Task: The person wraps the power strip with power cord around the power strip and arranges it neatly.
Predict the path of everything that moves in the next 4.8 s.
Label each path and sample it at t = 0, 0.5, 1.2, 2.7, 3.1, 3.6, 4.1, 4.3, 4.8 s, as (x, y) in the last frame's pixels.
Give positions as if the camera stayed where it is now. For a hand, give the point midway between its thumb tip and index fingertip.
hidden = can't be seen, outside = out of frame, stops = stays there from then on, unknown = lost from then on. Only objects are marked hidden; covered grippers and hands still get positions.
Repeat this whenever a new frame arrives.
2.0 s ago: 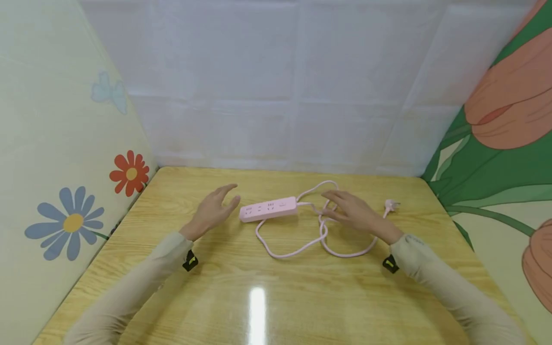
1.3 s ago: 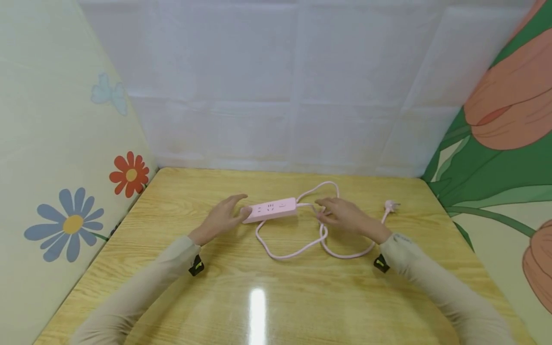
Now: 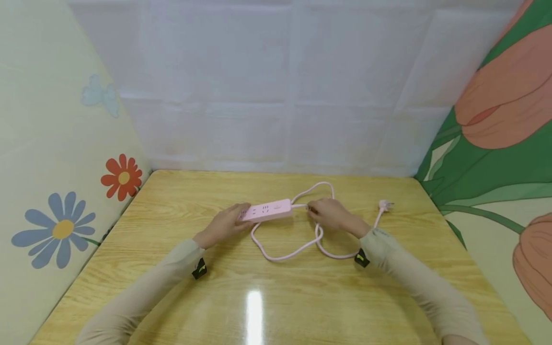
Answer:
pink power strip with cord: (264, 211) (265, 210) (265, 206) (285, 228) (291, 231) (294, 223) (300, 240) stops
left hand: (252, 215) (255, 219) (255, 216) (273, 230) (280, 232) (281, 224) (289, 235) (290, 238) (294, 241)
right hand: (311, 214) (314, 212) (313, 202) (323, 219) (321, 217) (321, 216) (321, 223) (320, 222) (317, 219)

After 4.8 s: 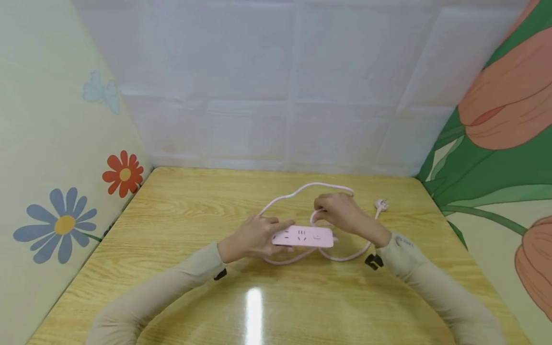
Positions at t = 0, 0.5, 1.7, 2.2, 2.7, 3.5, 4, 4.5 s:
pink power strip with cord: (302, 236) (298, 228) (291, 207) (292, 209) (294, 214) (295, 215) (297, 221) (303, 233)
left hand: (294, 240) (292, 233) (286, 217) (286, 218) (290, 224) (289, 226) (290, 230) (294, 241)
right hand: (318, 218) (317, 210) (318, 223) (319, 236) (322, 235) (322, 232) stops

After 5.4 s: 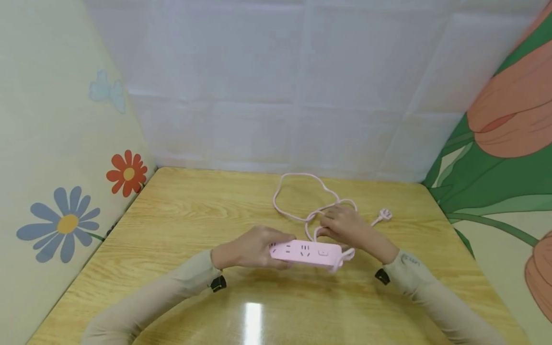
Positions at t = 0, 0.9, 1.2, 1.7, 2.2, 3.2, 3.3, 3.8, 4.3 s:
pink power strip with cord: (305, 252) (303, 250) (302, 248) (299, 235) (296, 225) stops
left hand: (296, 257) (294, 255) (292, 251) (290, 242) (284, 238) (280, 233) (280, 233) (282, 233) (286, 235)
right hand: (325, 233) (328, 230) (328, 228) (327, 223) (330, 231) (325, 243) (325, 243) (323, 251) (321, 253)

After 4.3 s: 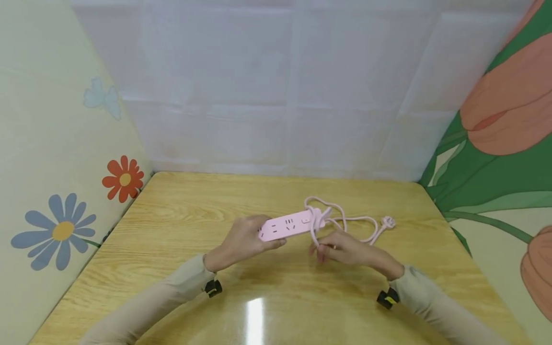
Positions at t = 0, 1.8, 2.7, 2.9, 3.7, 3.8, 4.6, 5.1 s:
pink power strip with cord: (290, 224) (294, 241) (299, 260) (299, 261) (299, 264) (297, 262) (297, 254) (291, 239)
left hand: (282, 237) (286, 254) (285, 267) (285, 267) (283, 271) (282, 269) (283, 264) (278, 252)
right hand: (317, 255) (319, 239) (323, 243) (321, 237) (326, 236) (324, 233) (313, 226) (316, 225)

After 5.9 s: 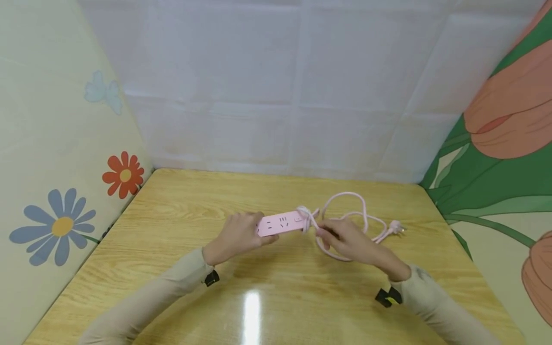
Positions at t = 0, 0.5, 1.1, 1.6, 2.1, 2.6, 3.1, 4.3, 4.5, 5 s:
pink power strip with cord: (285, 222) (284, 223) (285, 221) (286, 219) (286, 223) (287, 228) (289, 233) (296, 247) stops
left hand: (272, 235) (272, 237) (274, 234) (276, 233) (277, 237) (280, 241) (281, 246) (287, 260) stops
right hand: (321, 238) (313, 240) (314, 244) (308, 244) (307, 248) (314, 249) (311, 244) unknown

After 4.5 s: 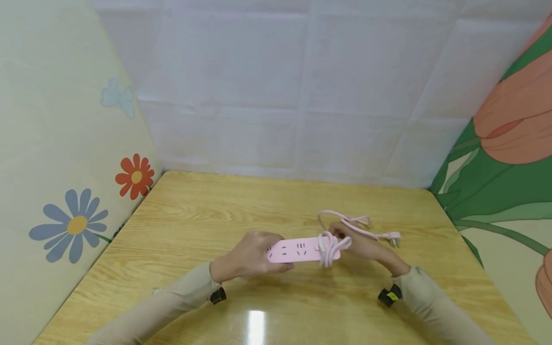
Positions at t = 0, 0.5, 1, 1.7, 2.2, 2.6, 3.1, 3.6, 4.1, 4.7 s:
pink power strip with cord: (302, 250) (302, 252) (304, 257) (303, 255) (302, 252) (300, 243) (297, 242) (290, 233) (283, 223) (287, 221)
left hand: (292, 262) (293, 264) (292, 268) (290, 264) (290, 259) (286, 255) (282, 253) (277, 242) (271, 238) (277, 236)
right hand: (333, 243) (327, 238) (323, 239) (325, 234) (326, 224) (323, 219) (323, 223) (319, 232) (314, 227) (314, 245)

